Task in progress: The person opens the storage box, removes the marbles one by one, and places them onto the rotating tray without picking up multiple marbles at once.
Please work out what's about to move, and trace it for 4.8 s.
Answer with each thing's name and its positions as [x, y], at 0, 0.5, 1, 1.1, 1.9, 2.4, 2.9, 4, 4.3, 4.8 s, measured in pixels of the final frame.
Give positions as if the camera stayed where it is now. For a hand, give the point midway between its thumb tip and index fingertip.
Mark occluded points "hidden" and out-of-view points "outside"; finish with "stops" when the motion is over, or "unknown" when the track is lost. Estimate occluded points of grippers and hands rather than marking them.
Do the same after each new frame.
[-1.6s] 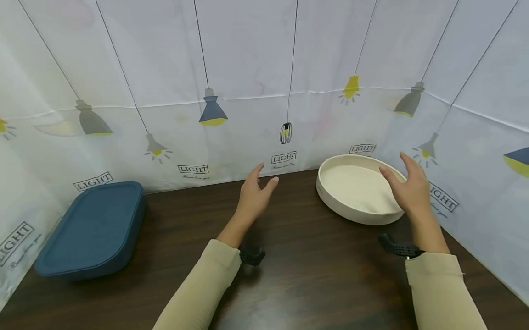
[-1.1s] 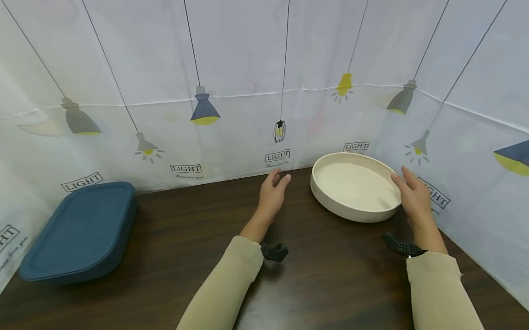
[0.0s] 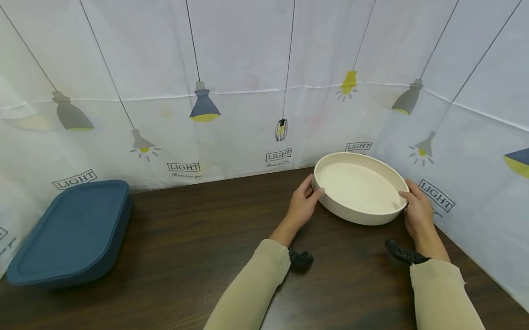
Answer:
cream round rotating tray: [360, 188] [361, 188] [352, 189] [350, 190] [347, 190] stops
blue storage box: [78, 246] [78, 246] [78, 246] [78, 246] [78, 246] [78, 246] [78, 246] [77, 243] [99, 239] [116, 237]
blue storage box lid: [71, 230] [71, 230] [71, 230] [71, 230] [71, 230] [71, 230] [71, 230] [72, 230] [94, 225] [112, 223]
left hand: [322, 180] [325, 184] [316, 186] [314, 187] [271, 193] [201, 192] [98, 205] unknown
right hand: [407, 183] [405, 185] [395, 184] [393, 185] [390, 183] [381, 162] [272, 179] [140, 218] [136, 221] [155, 217]

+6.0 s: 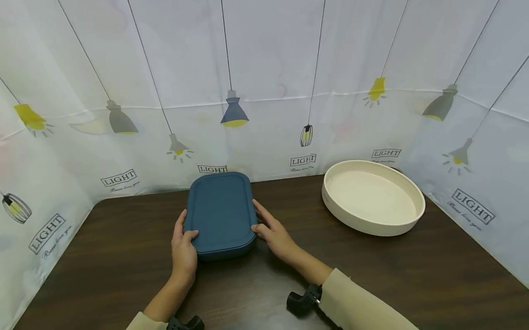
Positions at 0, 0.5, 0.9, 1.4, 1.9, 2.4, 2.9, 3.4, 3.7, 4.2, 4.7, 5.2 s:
blue storage box: [222, 224] [230, 221] [232, 222] [234, 220] [246, 216] stops
blue storage box lid: [220, 213] [229, 211] [231, 210] [232, 210] [246, 207] [244, 204] [238, 199] [230, 192] [213, 186] [185, 195] [181, 196] [180, 202]
left hand: [198, 219] [203, 212] [219, 215] [236, 232] [248, 227] [247, 225] [238, 219] [221, 214] [202, 209] [172, 215] [164, 210] [156, 204]
right hand: [260, 211] [268, 210] [268, 210] [262, 227] [272, 223] stops

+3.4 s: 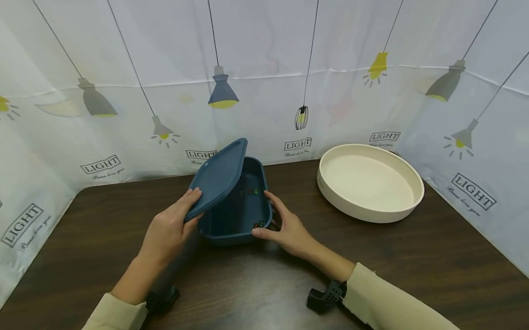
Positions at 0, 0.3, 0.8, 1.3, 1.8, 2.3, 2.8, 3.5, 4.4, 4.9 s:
blue storage box lid: [217, 179] [198, 173] [169, 182] [164, 184] [164, 190] [162, 198] [165, 202] [172, 208] stops
left hand: [209, 202] [188, 197] [156, 204] [147, 199] [137, 193] [140, 198] [143, 211] [152, 224] [164, 215] [208, 193]

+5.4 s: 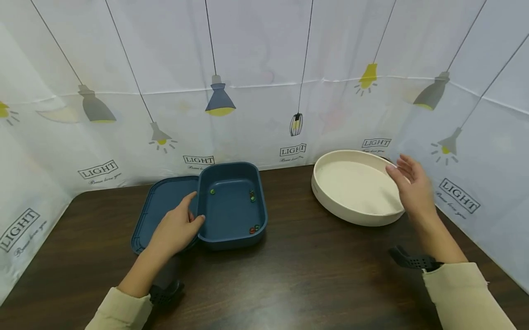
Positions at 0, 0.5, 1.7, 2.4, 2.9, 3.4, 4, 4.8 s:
cream round rotating tray: [360, 188] [360, 188] [357, 192] [343, 199] stops
right hand: [398, 159] [416, 177] [402, 189] [388, 190] stops

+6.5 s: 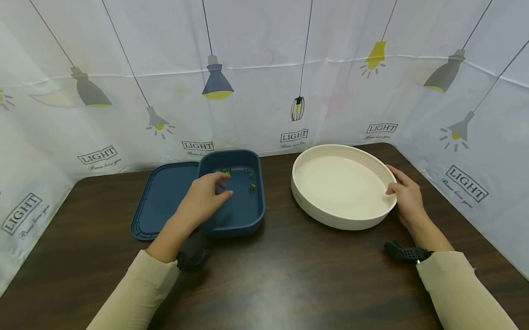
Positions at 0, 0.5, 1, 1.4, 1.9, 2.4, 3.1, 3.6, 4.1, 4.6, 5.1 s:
brownish glass marble: [251, 192] [251, 192] [251, 195] hidden hidden hidden [307, 168] [344, 185] [347, 196] [352, 215] [352, 215]
left hand: [239, 185] [257, 192] [261, 195] [263, 196] [262, 194] [266, 181] [321, 167] [352, 183] [347, 191] [346, 176] [280, 180]

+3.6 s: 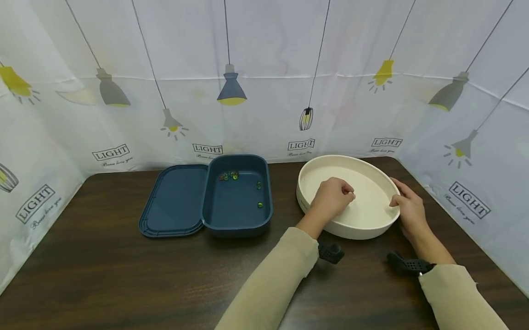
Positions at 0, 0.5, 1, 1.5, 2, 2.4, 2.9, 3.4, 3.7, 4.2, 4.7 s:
brownish glass marble: [352, 191] [356, 200] [363, 214] stops
green glass marble: [260, 205] [260, 205] [260, 205] hidden hidden hidden hidden hidden hidden hidden [289, 165]
left hand: [357, 193] [351, 201] [351, 186] [287, 185] [262, 214] [265, 220] [255, 225] [255, 223] [256, 214] [262, 193] [295, 168]

